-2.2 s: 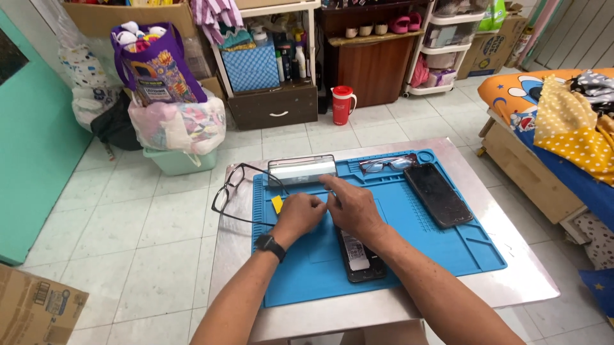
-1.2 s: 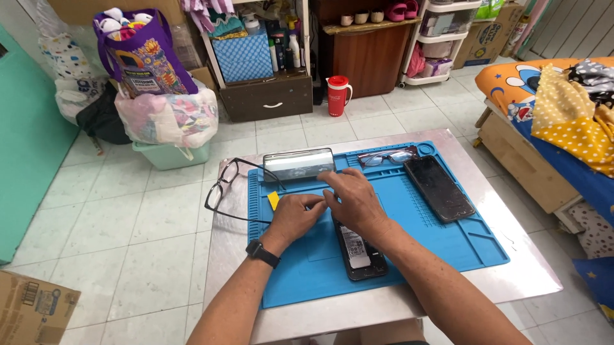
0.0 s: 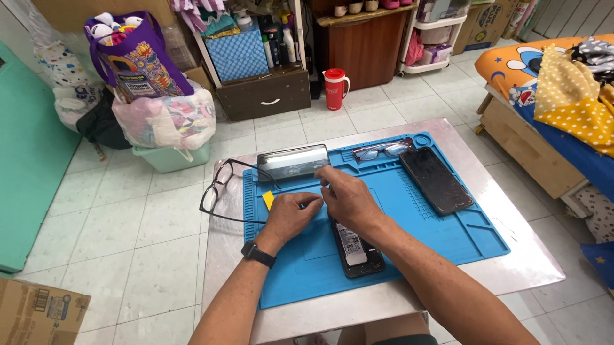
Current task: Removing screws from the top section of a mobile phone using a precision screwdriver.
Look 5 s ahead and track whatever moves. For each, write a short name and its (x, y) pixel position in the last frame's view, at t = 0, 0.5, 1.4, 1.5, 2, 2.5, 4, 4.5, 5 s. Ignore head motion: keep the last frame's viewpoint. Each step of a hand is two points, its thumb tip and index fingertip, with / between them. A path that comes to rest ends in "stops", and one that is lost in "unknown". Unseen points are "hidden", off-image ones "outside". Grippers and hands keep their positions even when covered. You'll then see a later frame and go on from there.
right hand: (325, 188)/(319, 182) (322, 190)/(320, 189) (328, 189)/(323, 176) (328, 190)/(322, 175) (330, 189)/(323, 164) (325, 191)/(318, 168) (326, 186)/(319, 172) (324, 187)/(316, 173) (327, 190)/(312, 172)

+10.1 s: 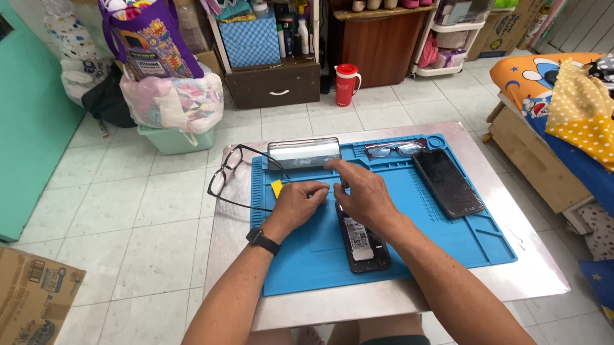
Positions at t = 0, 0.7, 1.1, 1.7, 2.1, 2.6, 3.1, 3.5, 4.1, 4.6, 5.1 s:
left hand: (326, 189)/(330, 183) (327, 189)/(330, 184) (327, 189)/(330, 185) (327, 190)/(332, 187) (324, 192)/(327, 193) (325, 189)/(330, 189) (324, 190)/(330, 192) (325, 191)/(331, 191) (326, 191)/(329, 192) (334, 207)/(338, 203) (332, 204)/(338, 203)
right hand: (340, 185)/(326, 167) (337, 186)/(322, 165) (340, 188)/(322, 167) (335, 190)/(318, 172) (336, 189)/(322, 171) (341, 189)/(324, 168) (341, 181)/(329, 164) (349, 173)/(335, 160) (340, 183)/(334, 174) (340, 183)/(338, 169) (347, 184)/(336, 169)

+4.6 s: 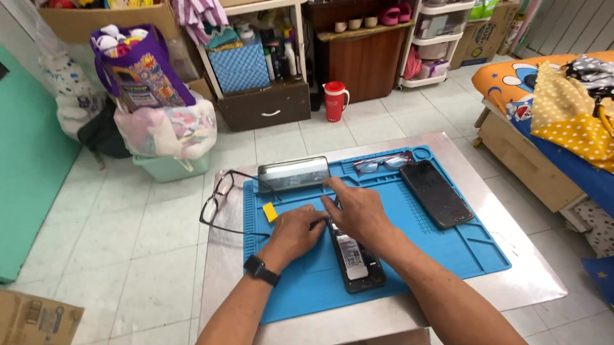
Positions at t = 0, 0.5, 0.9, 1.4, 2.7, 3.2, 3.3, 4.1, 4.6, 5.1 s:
precision screwdriver: (337, 202) (337, 204) (330, 214) hidden (331, 203) (338, 196) (336, 197) (341, 200) (337, 199) (336, 203)
left hand: (324, 224)/(329, 219) (322, 221)/(328, 219) (319, 220)/(321, 228) (323, 223)/(315, 220) (316, 218)/(325, 216) (316, 216)/(326, 215) (317, 216)/(326, 214) (313, 218)/(325, 216) (315, 221)/(325, 216) (317, 223)/(322, 221)
right hand: (328, 199)/(325, 186) (334, 200)/(322, 186) (325, 207)/(311, 192) (318, 206)/(303, 197) (323, 201)/(311, 187) (327, 198)/(323, 180) (324, 197)/(321, 179) (329, 196)/(325, 183) (333, 197)/(322, 184) (326, 206)/(315, 190)

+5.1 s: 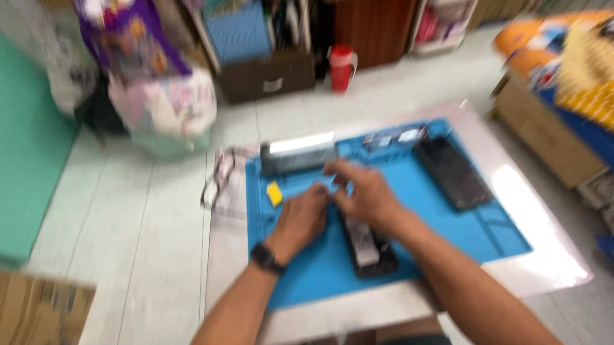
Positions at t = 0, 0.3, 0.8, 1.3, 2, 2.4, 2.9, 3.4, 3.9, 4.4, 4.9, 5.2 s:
precision screwdriver: (346, 186) (346, 189) (345, 192) (344, 188) (342, 184) (343, 184) (351, 175) (361, 174) (355, 181) stops
right hand: (335, 189)/(323, 172) (341, 186)/(319, 171) (335, 186)/(321, 171) (342, 176)/(342, 158) (342, 184)/(326, 171) (343, 183)/(326, 167) (344, 166)/(341, 157) (356, 159)/(352, 154) (351, 156)/(345, 158) (339, 174)/(330, 168) (344, 172)/(335, 168) (340, 176)/(334, 167)

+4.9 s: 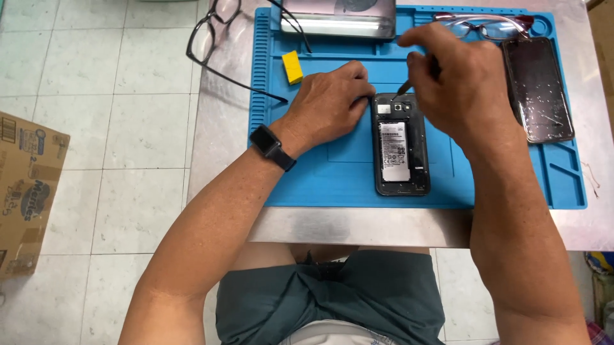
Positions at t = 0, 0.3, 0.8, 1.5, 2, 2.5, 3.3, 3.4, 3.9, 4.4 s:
left hand: (366, 97)/(370, 97) (366, 97)/(371, 96) (368, 100)/(369, 95) (373, 106)/(379, 95) stops
right hand: (417, 50)/(405, 40) (408, 55)/(407, 37) (409, 61)/(398, 26) (406, 64)/(412, 11) (412, 66)/(410, 15) (410, 71)/(402, 16) (405, 65)/(409, 33) (404, 59)/(417, 33) (410, 65)/(412, 40) (402, 68)/(407, 37)

